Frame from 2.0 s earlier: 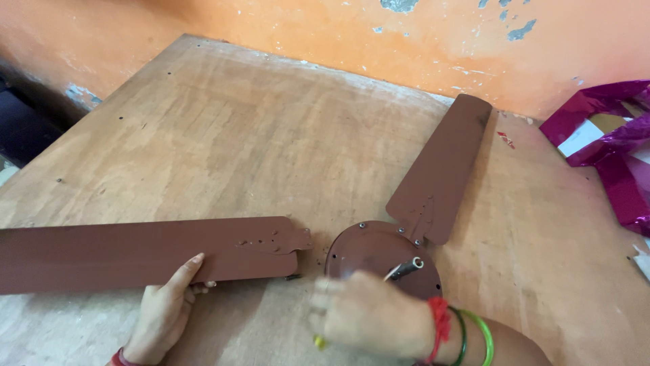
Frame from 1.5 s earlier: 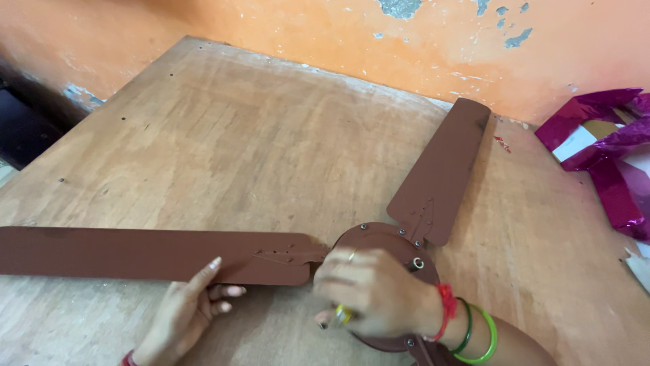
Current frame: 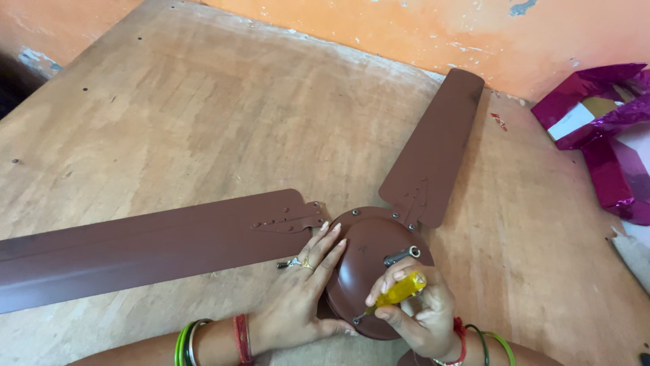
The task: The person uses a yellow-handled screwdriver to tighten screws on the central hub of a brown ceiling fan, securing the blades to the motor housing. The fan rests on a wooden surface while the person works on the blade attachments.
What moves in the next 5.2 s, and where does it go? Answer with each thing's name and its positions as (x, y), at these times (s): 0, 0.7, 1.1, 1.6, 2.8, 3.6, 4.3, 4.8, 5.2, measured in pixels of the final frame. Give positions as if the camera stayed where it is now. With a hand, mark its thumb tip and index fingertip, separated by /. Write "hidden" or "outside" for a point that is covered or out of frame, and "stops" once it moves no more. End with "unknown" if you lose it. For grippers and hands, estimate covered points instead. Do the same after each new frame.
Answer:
yellow-handled screwdriver: (394, 295) (385, 304) (385, 312) (380, 326) (380, 315) (379, 312) (379, 308) (380, 309) (377, 313)
right hand: (381, 313)/(399, 280) (378, 318)/(378, 284) (382, 317)/(381, 293) (383, 343)/(382, 318) (429, 334)/(435, 339) (414, 323)/(414, 339) (411, 317)/(407, 328) (412, 312)/(416, 323) (411, 326)/(416, 339)

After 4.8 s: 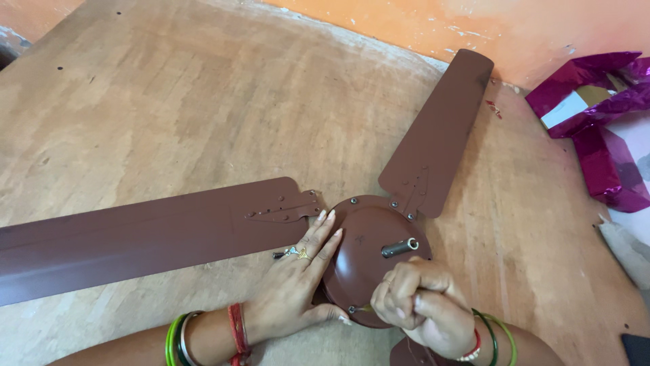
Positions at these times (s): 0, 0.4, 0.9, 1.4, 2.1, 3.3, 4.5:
left hand: (347, 322)/(337, 229) (343, 322)/(335, 230) (345, 323)/(336, 230) (347, 326)/(349, 234) stops
right hand: (411, 309)/(414, 320) (411, 325)/(415, 337) (402, 276)/(385, 279) (403, 292)/(384, 295) (403, 290)/(389, 298) (392, 321)/(399, 333) (382, 260)/(384, 205)

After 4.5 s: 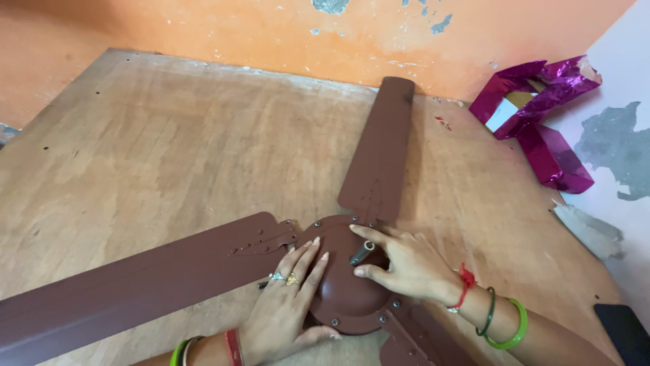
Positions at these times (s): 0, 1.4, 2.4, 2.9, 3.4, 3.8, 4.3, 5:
yellow-handled screwdriver: hidden hidden (427, 258) (367, 286) (369, 287) (363, 291) (356, 295) (355, 294)
left hand: (338, 337)/(322, 253) (329, 337)/(332, 247) (336, 327)/(333, 240) (336, 328)/(336, 241) (334, 325)/(334, 242) (334, 324)/(335, 242) stops
right hand: (359, 274)/(353, 224) (355, 271)/(356, 228) (418, 248)/(414, 245) (363, 263)/(357, 263) (369, 275)/(362, 277) (369, 283)/(361, 289) (353, 281)/(349, 287) (358, 275)/(349, 284)

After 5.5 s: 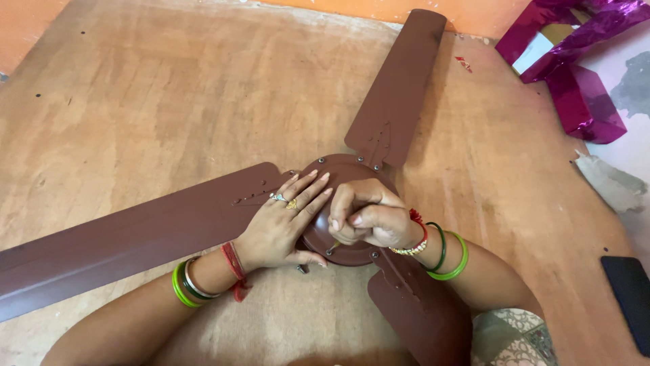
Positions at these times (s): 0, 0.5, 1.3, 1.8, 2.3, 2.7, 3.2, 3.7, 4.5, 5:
right hand: (357, 222)/(344, 227) (359, 240)/(342, 243) (346, 217)/(335, 242) (357, 236)/(370, 250) (351, 231)/(369, 243) (357, 237)/(373, 243) (343, 240)/(338, 242) (355, 248)/(338, 251) (366, 243)/(376, 261) (383, 211)/(383, 240)

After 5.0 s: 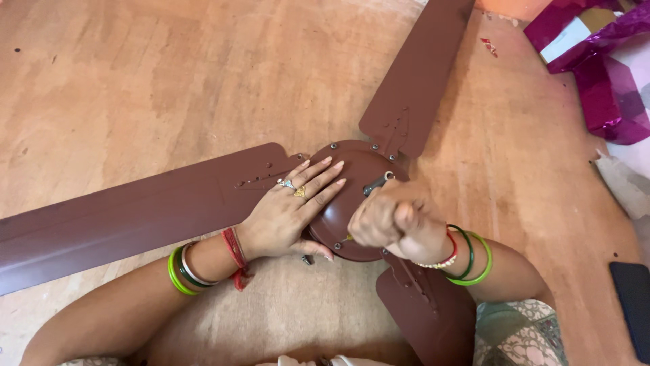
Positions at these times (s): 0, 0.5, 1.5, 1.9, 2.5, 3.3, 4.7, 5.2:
yellow-handled screwdriver: (359, 232) (367, 213) (399, 135) (368, 112) (358, 118) (354, 121) (362, 118) (362, 118)
left hand: (333, 262)/(342, 177) (334, 256)/(343, 199) (305, 185)/(300, 152) (311, 191)/(295, 146) (322, 201)/(301, 147) (321, 199)/(300, 143) (321, 198)/(306, 148) (322, 199)/(306, 148)
right hand: (413, 211)/(403, 238) (418, 163)/(404, 195) (455, 109)/(435, 125) (396, 67)/(387, 78) (381, 78)/(366, 87) (379, 70)/(368, 100) (396, 60)/(375, 92) (398, 57)/(379, 91)

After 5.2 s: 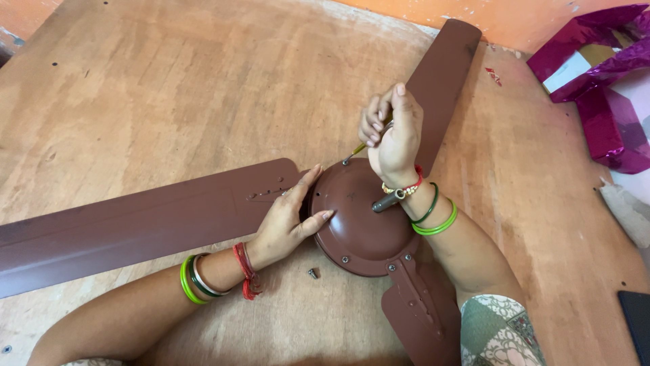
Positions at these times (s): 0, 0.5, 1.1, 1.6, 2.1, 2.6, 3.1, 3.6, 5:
yellow-handled screwdriver: (372, 139) (368, 137) (363, 138) (357, 143) (358, 142) (355, 137) (363, 145) (359, 141) (362, 136)
right hand: (408, 86)/(389, 115) (403, 76)/(388, 107) (398, 79)/(380, 106) (384, 87)/(386, 122) (376, 98)/(386, 124) (376, 99)/(357, 120) (394, 92)/(400, 131) (382, 87)/(382, 124) (377, 82)/(360, 88)

